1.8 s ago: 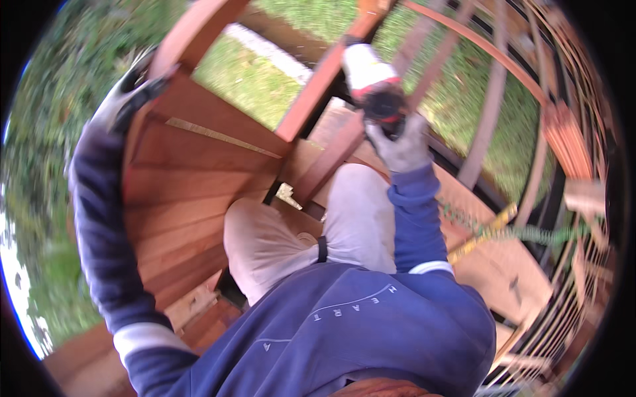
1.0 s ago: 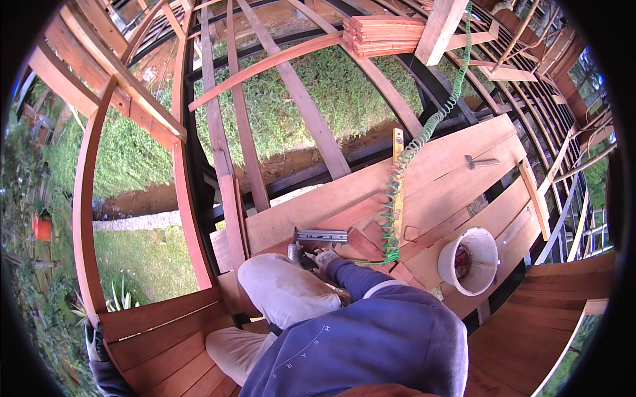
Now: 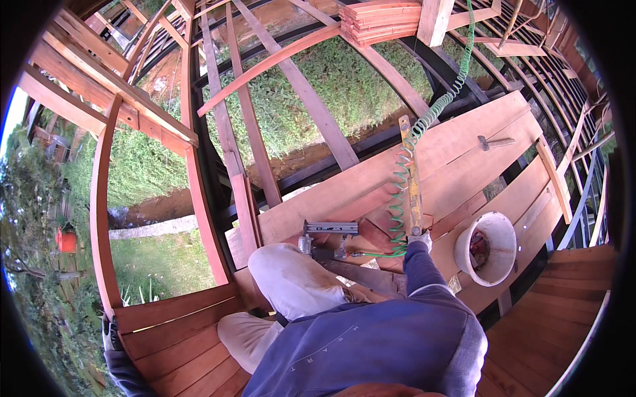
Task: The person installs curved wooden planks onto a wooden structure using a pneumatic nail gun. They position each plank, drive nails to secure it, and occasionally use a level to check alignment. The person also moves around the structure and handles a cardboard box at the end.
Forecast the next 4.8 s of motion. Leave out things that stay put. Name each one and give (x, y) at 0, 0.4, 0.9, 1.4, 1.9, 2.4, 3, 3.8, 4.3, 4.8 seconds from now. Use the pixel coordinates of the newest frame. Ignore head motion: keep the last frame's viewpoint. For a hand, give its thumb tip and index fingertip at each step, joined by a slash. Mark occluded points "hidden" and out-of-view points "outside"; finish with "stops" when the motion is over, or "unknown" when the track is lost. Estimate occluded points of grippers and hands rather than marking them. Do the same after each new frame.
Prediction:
yellow spirit level: (411, 179) (426, 200) (434, 126) (180, 141) (160, 275) (170, 274) (152, 289) (145, 293) (155, 277) (281, 145)
reddish wooden plank: (177, 306) (170, 303) (156, 312) (154, 315) (145, 318) (143, 314) stops
right hand: (411, 237)/(425, 232) (414, 234)/(410, 229) (375, 190)/(385, 162) (180, 197)/(176, 178) (183, 276)/(176, 271) (193, 274)/(191, 270) (178, 283)/(175, 280) (175, 285)/(174, 279) (178, 272)/(174, 266) (283, 155)/(283, 149)

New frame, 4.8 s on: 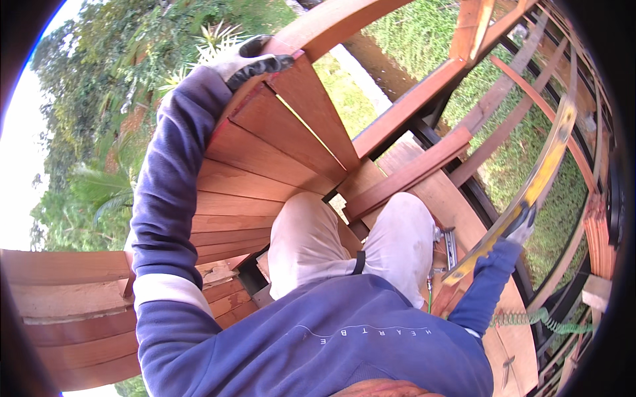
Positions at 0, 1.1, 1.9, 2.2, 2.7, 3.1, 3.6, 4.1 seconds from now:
pneumatic nail gun: (444, 249) (444, 249) (476, 213) (429, 166) (346, 141) (346, 138) (338, 142) (400, 152)
left hand: (286, 60)/(287, 42) (290, 61)/(289, 46) (286, 62)/(289, 48) (291, 59)/(294, 41) (297, 64)/(293, 45) (294, 58)/(294, 44) (290, 49)/(296, 45) (307, 61)/(296, 45)
right hand: (526, 212)/(527, 207) (422, 266)/(435, 256) (459, 232)/(472, 220) (421, 193)/(427, 177) (352, 176)/(355, 139) (348, 167)/(344, 152) (344, 163)/(340, 153) (406, 181)/(417, 164)

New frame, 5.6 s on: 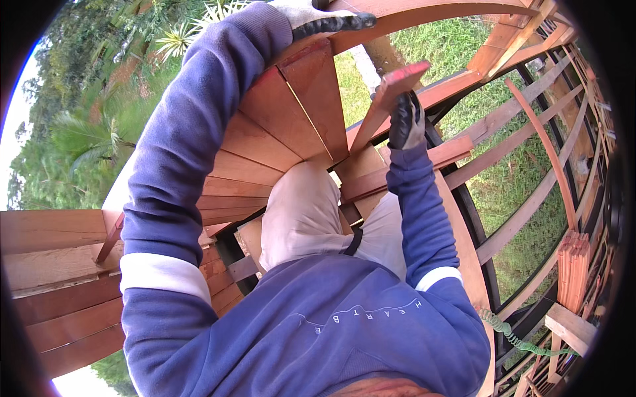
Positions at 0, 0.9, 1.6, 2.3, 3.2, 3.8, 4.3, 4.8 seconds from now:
reddish wooden plank: (386, 104) (479, 195) (482, 216) (482, 198) (417, 121) (427, 118) (411, 93) (410, 149)
left hand: (363, 27)/(352, 5) (359, 25)/outside (388, 160)/(405, 155) (405, 146)/(415, 117) (395, 91)/(390, 70) (392, 69)/(403, 72) (376, 50)/(390, 58) (377, 97)/(381, 84)
right hand: (392, 103)/(392, 91) (534, 214)/(527, 199) (551, 269)/(549, 265) (559, 291)/(564, 251) (418, 166)/(457, 139) (441, 208)/(469, 171) (430, 187)/(458, 143) (427, 221)/(449, 192)

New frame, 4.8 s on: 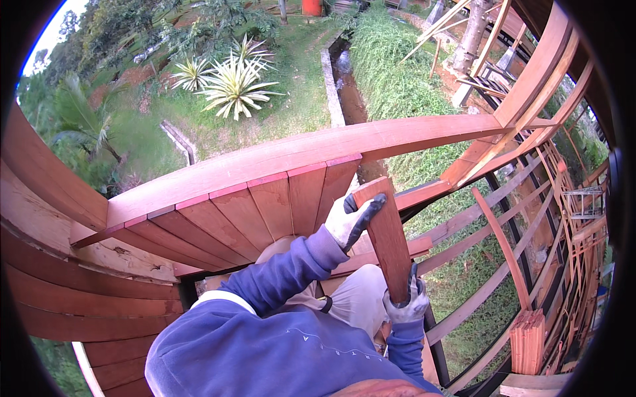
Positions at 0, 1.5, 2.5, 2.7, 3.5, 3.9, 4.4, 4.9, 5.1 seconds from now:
reddish wooden plank: (389, 238) (360, 186) (354, 182) stops
left hand: (380, 200)/(382, 190) (374, 147)/(366, 119) (374, 168)/(359, 121) (375, 165)/(361, 117) (372, 149)/(364, 131) (369, 149)/(364, 130) (381, 151)/(375, 142) (374, 147)/(367, 132) (377, 152)/(370, 135)
right hand: (392, 292)/(412, 270) (336, 213)/(363, 197) (344, 206)/(350, 194) (345, 207)/(352, 195) (347, 204)/(357, 192) stops

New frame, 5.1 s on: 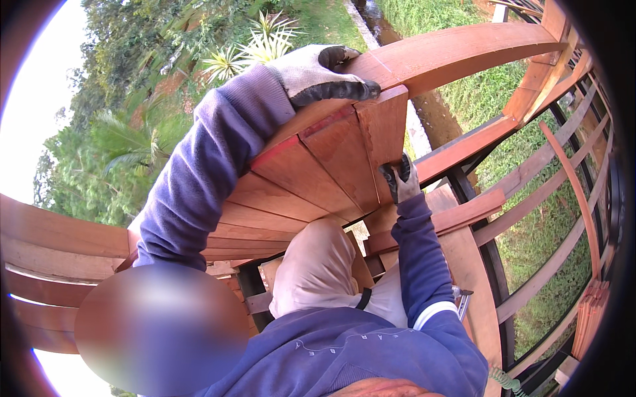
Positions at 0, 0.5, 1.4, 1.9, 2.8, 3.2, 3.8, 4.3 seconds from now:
reddish wooden plank: (385, 137) (385, 138) (424, 135) (396, 133) (395, 132) (386, 134) (386, 132) (457, 160)
left hand: (381, 96)/(373, 74) (377, 95)/(361, 68) (379, 82)/(359, 65) (346, 98)/(372, 60) (375, 89)/(367, 70) (375, 91)/(369, 69) (380, 92)/(365, 66) (386, 88)/(360, 61)
right hand: (392, 167)/(397, 152) (389, 165)/(394, 153) (409, 175)/(421, 161) (377, 168)/(426, 140) (378, 169)/(409, 134) (382, 162)/(403, 134) (382, 160)/(401, 134) (425, 178)/(463, 145)

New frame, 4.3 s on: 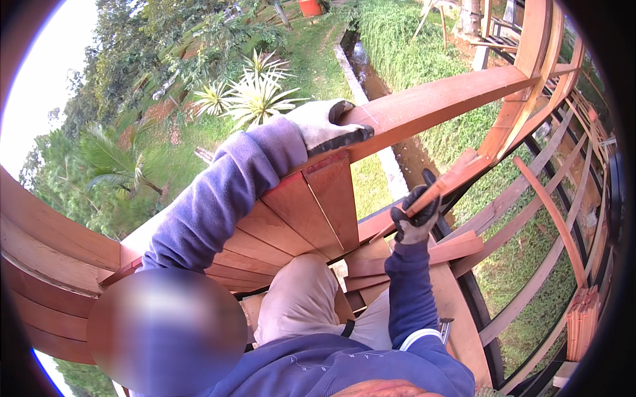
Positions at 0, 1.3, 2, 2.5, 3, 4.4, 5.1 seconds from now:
reddish wooden plank: (429, 195) (435, 241) (375, 180) (373, 179) (364, 181) stops
left hand: (370, 136)/(350, 112) (362, 229)/(374, 223) (390, 117)/(394, 109) (358, 132)/(363, 124) (362, 140)/(362, 122) (357, 138)/(356, 111) (351, 136)/(353, 113)
right hand: (401, 211)/(435, 182) (511, 272)/(500, 254) (379, 217)/(377, 205) (375, 211)/(371, 204) stops

